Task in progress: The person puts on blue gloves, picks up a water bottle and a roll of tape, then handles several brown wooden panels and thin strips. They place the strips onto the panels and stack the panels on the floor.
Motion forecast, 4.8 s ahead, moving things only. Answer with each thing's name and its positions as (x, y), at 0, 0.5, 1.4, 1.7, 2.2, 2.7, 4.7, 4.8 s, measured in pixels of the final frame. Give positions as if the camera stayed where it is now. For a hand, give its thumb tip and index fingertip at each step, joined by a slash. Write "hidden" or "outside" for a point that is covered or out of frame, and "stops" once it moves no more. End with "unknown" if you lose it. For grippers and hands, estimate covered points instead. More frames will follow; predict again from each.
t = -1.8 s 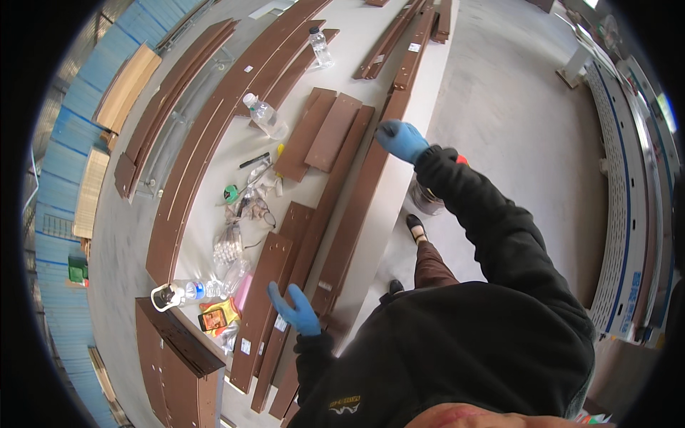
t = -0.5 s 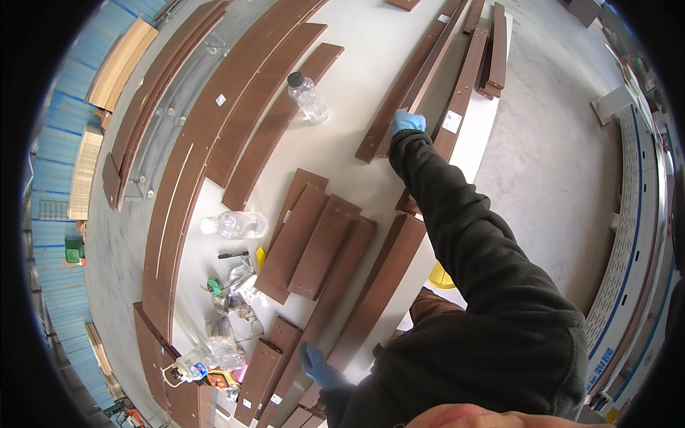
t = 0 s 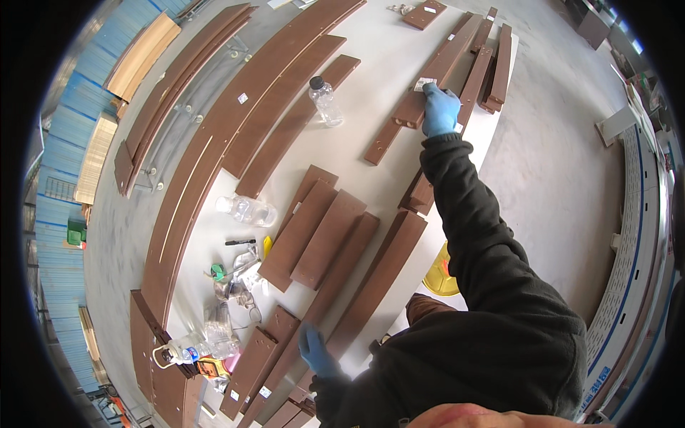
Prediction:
narrow brown wooden strip: (449, 56) (422, 139) outside outside outside outside outside outside
left hand: (309, 331)/(304, 323) (339, 256)/(345, 230) outside outside outside outside outside outside
right hand: (428, 86)/(425, 93) (430, 280)/(422, 264) (381, 427)/(372, 422) outside outside outside outside outside/(175, 425)

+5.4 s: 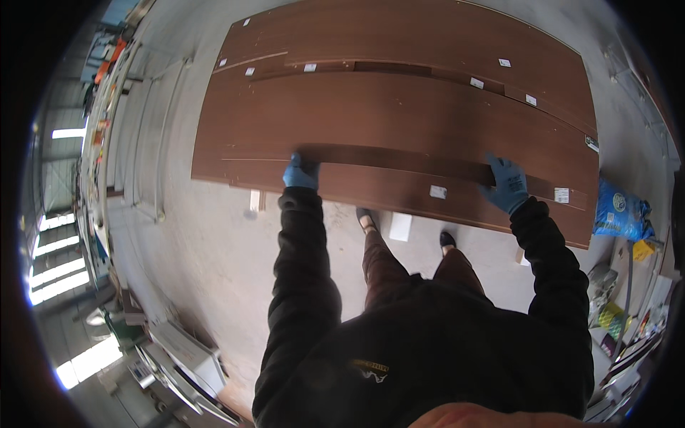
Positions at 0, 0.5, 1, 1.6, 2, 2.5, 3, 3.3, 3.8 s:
narrow brown wooden strip: (391, 159) (385, 108) (393, 79) (379, 74) (381, 72) (383, 74) (377, 71) stops
left hand: (291, 155)/(300, 148) (318, 101)/(322, 101) (380, 112)/(359, 108) stops
right hand: (486, 185)/(490, 157) (440, 116)/(441, 97) (421, 81)/(422, 67) (419, 77)/(420, 65) (418, 75)/(420, 64) (412, 86)/(414, 74) (433, 79)/(437, 71) (454, 81)/(459, 83) (452, 85)/(459, 75)

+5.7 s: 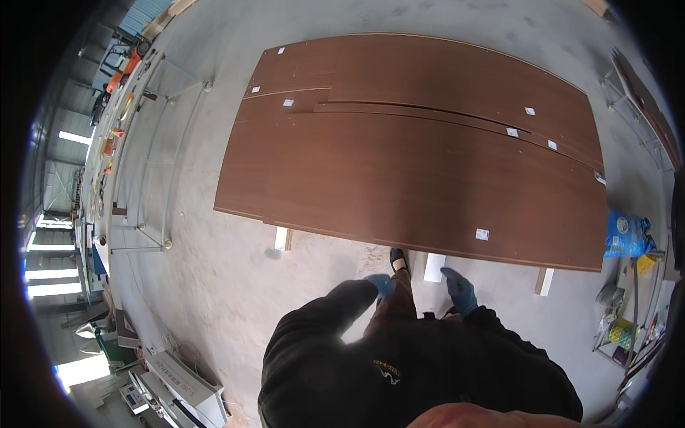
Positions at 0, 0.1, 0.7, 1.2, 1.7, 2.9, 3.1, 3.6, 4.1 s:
left hand: (394, 289)/(391, 290) (401, 285)/(395, 286) (529, 387)/(517, 386) (527, 384)/(521, 382) (578, 359)/(573, 357) (649, 259)/(645, 259) (648, 243)/(644, 243) (641, 177)/(638, 180) (646, 144)/(643, 146)
right hand: (452, 279)/(446, 273) (457, 280)/(451, 272) (562, 364)/(559, 343) (551, 351)/(545, 343) (553, 381)/(546, 379) (635, 293)/(630, 298) (646, 274)/(641, 278) (650, 218)/(647, 224) (649, 188)/(648, 187)

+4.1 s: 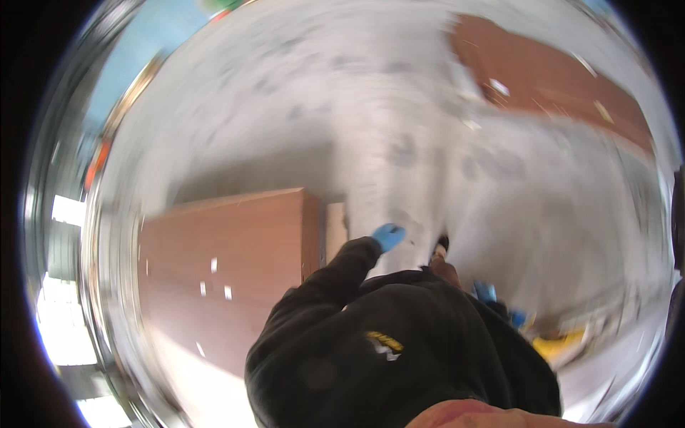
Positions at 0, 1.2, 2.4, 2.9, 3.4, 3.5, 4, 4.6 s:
wide brown panel with notched corner: (489, 58) (500, 67) (504, 64) (519, 35) (504, 49) (512, 57) (552, 95) (582, 123)
left hand: (404, 231)/(400, 234) (458, 76)/(456, 83) (475, 64)/(471, 63) (489, 40)/(491, 34) (526, 45)/(535, 46) (537, 53)/(546, 55) (583, 99)/(590, 99) (608, 159)/(615, 161)
right hand: (472, 286)/(471, 283) (523, 135)/(514, 146) (538, 124)/(524, 128) (546, 101)/(539, 103) (534, 135)/(538, 136) (540, 152)/(545, 153) (549, 215)/(554, 222) (590, 170)/(604, 182)

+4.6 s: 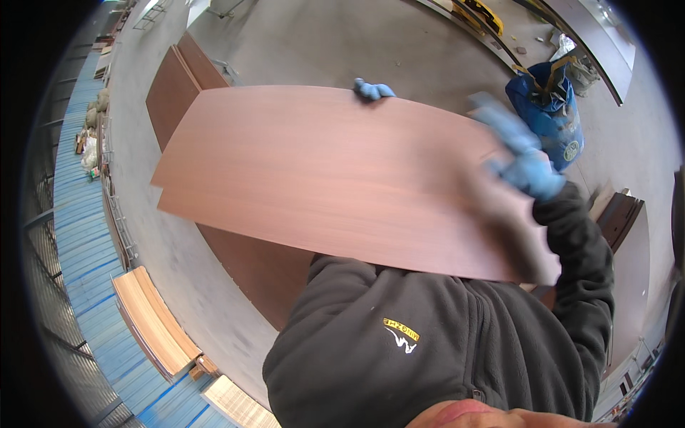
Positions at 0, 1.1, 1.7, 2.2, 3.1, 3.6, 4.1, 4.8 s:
wide brown panel with notched corner: (348, 177) (504, 126) (563, 117) (568, 279) (523, 374) (488, 412) outside outside
left hand: (354, 97)/(353, 85) (516, 127)/(524, 127) (532, 130)/(544, 140) (563, 222)/(556, 243) (577, 330)/(582, 317) (512, 399)/(502, 392) (513, 421)/(510, 419) outside
right hand: (497, 163)/(488, 124) (555, 266)/(559, 215) (605, 223)/(613, 213) (585, 324)/(573, 332) (501, 408)/(490, 408) outside outside outside

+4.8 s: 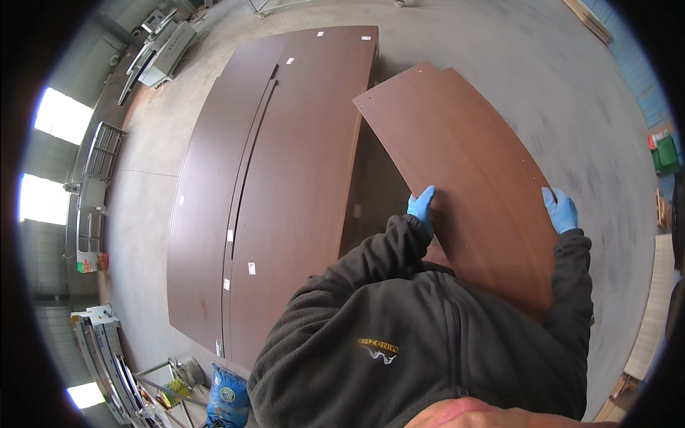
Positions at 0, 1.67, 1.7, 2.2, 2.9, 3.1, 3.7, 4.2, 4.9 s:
wide brown panel with notched corner: (478, 187) outside outside outside outside outside (283, 13) (283, 32) (284, 38)
left hand: (431, 188)/(429, 188) outside outside outside outside outside (304, 9)/(303, 12) (301, 24)/(296, 27) (302, 30)/(297, 32)
right hand: (545, 190)/(552, 198) outside outside outside outside outside (262, 17)/(259, 20) (267, 39)/(264, 42) (269, 46)/(267, 48)

